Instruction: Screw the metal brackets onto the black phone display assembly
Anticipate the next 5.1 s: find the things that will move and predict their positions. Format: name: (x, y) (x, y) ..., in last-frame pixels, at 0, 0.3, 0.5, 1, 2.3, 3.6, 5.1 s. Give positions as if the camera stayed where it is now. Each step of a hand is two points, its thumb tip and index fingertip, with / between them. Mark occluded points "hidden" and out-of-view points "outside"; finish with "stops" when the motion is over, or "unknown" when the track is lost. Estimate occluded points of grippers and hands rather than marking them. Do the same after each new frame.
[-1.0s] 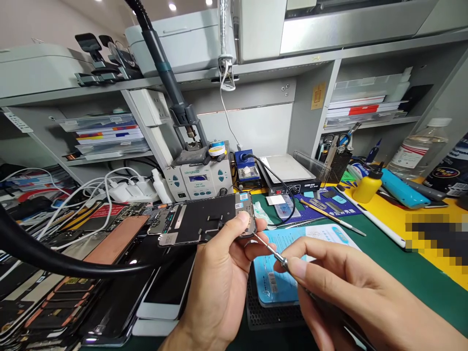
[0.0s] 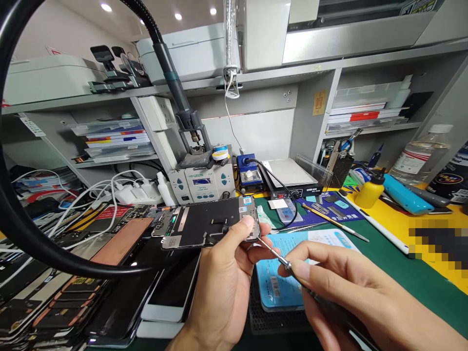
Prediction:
black phone display assembly: (210, 222) (207, 222) (200, 225) (193, 229) (195, 227) (188, 222) (213, 222)
precision screwdriver: (309, 287) (308, 287) (309, 287) (300, 275) (291, 266) (321, 249) (328, 261)
left hand: (251, 216)/(257, 223) (252, 217)/(258, 221) (254, 220)/(256, 220) (255, 217)/(253, 218) (256, 224)/(256, 222) (242, 221)/(245, 217) (259, 226)/(267, 227)
right hand: (285, 259)/(289, 293) (283, 257)/(285, 290) (283, 258)/(289, 289) (279, 254)/(287, 285) (279, 259)/(283, 284) (301, 243)/(306, 259) (309, 261)/(311, 272)

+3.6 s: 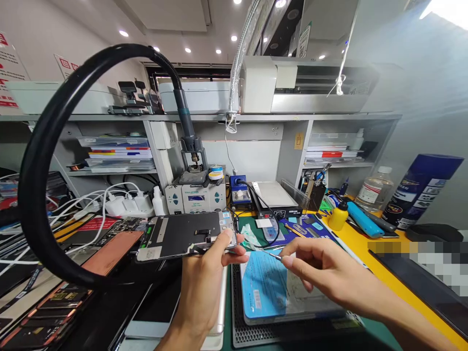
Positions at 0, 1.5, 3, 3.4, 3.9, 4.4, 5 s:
black phone display assembly: (187, 235) (207, 236) (208, 236) (208, 236) (248, 247) (255, 246) (224, 229)
precision screwdriver: (294, 261) (299, 272) (302, 274) (302, 275) (293, 247) (289, 258) (297, 266)
left hand: (233, 235)/(235, 233) (246, 241)/(253, 242) (248, 240)/(254, 244) (248, 241)/(253, 246) (256, 267)/(267, 296) (278, 265)/(284, 272) (235, 243)/(243, 246)
right hand: (279, 256)/(283, 271) (284, 271)/(287, 282) (285, 277)/(287, 287) (287, 275)/(288, 285) (282, 251)/(300, 268) (267, 260)/(284, 280) (279, 263)/(277, 276)

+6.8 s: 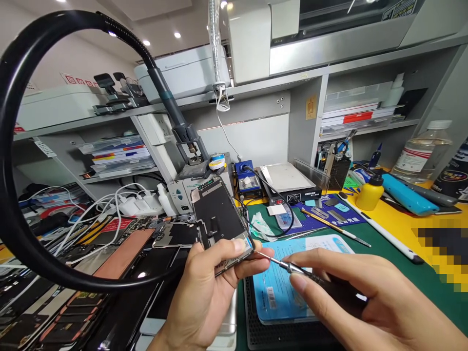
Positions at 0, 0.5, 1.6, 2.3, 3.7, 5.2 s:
black phone display assembly: (220, 221) (221, 221) (220, 220) (219, 221) (209, 220) (282, 250)
precision screwdriver: (311, 278) (312, 278) (312, 277) (311, 278) (306, 276) (340, 223)
left hand: (244, 242)/(252, 248) (247, 241)/(257, 248) (248, 242)/(248, 252) (250, 240)/(254, 240) (252, 242)/(265, 245) (280, 270)/(278, 276)
right hand: (299, 275)/(285, 270) (301, 278)/(281, 270) (299, 277)/(283, 270) (298, 273)/(291, 282) (284, 272)/(293, 281) (304, 219)/(336, 242)

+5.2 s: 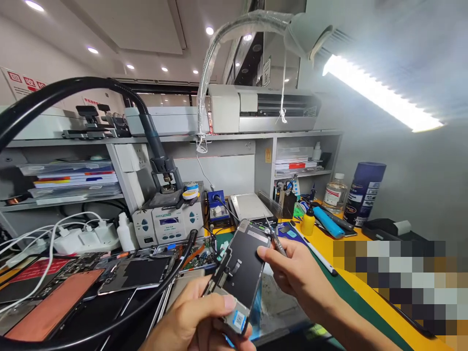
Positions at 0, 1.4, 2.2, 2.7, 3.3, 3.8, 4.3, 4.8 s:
black phone display assembly: (240, 273) (227, 263) (235, 275) (205, 255) (209, 259) (210, 259) (214, 260) (215, 262)
precision screwdriver: (279, 247) (284, 252) (280, 239) (280, 248) (274, 286) (273, 287) (267, 282) (265, 289)
left hand: (237, 291)/(236, 297) (214, 264)/(227, 281) (212, 274)/(222, 310) (202, 260)/(204, 259) (207, 260)/(210, 259) (208, 260)/(211, 258) (209, 261)/(212, 260) (211, 263)/(214, 265)
right hand: (256, 245)/(278, 262) (280, 233)/(270, 250) (270, 242)/(291, 269) (274, 241)/(277, 264) (268, 288)/(261, 291) (268, 286)/(264, 290) (255, 281)/(253, 291) (253, 287)/(250, 290)

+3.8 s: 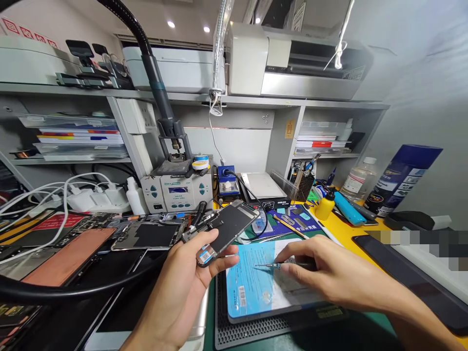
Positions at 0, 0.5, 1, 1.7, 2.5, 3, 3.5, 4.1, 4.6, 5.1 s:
left hand: (221, 231)/(224, 230) (222, 233)/(225, 232) (224, 235)/(228, 237) (223, 235)/(227, 239) (223, 235)/(225, 239) (222, 234)/(227, 236) (223, 234)/(229, 234) (223, 235)/(226, 238) stops
right hand: (284, 264)/(278, 266) (276, 259)/(269, 267) (272, 264)/(265, 266) (273, 262)/(266, 267) (273, 264)/(266, 267) (273, 262)/(266, 266) (272, 262)/(265, 272) stops

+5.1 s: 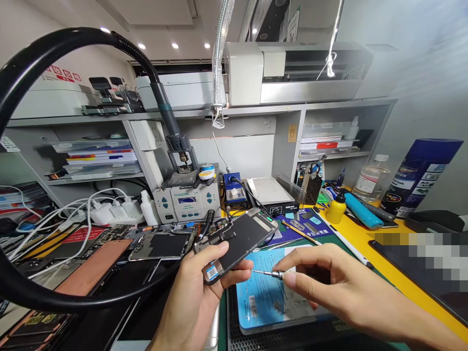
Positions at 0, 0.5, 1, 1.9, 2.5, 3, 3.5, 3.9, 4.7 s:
precision screwdriver: (296, 276) (296, 275) (295, 276) (295, 274) (296, 273) (296, 272) (296, 272) (296, 270) (295, 266)
right hand: (281, 270)/(274, 280) (281, 268)/(276, 275) (280, 271)/(274, 279) (281, 267)/(275, 276) (281, 268)/(275, 275) (280, 270)/(275, 277) (280, 266)/(275, 276) (282, 264)/(276, 275) (280, 260)/(275, 267)

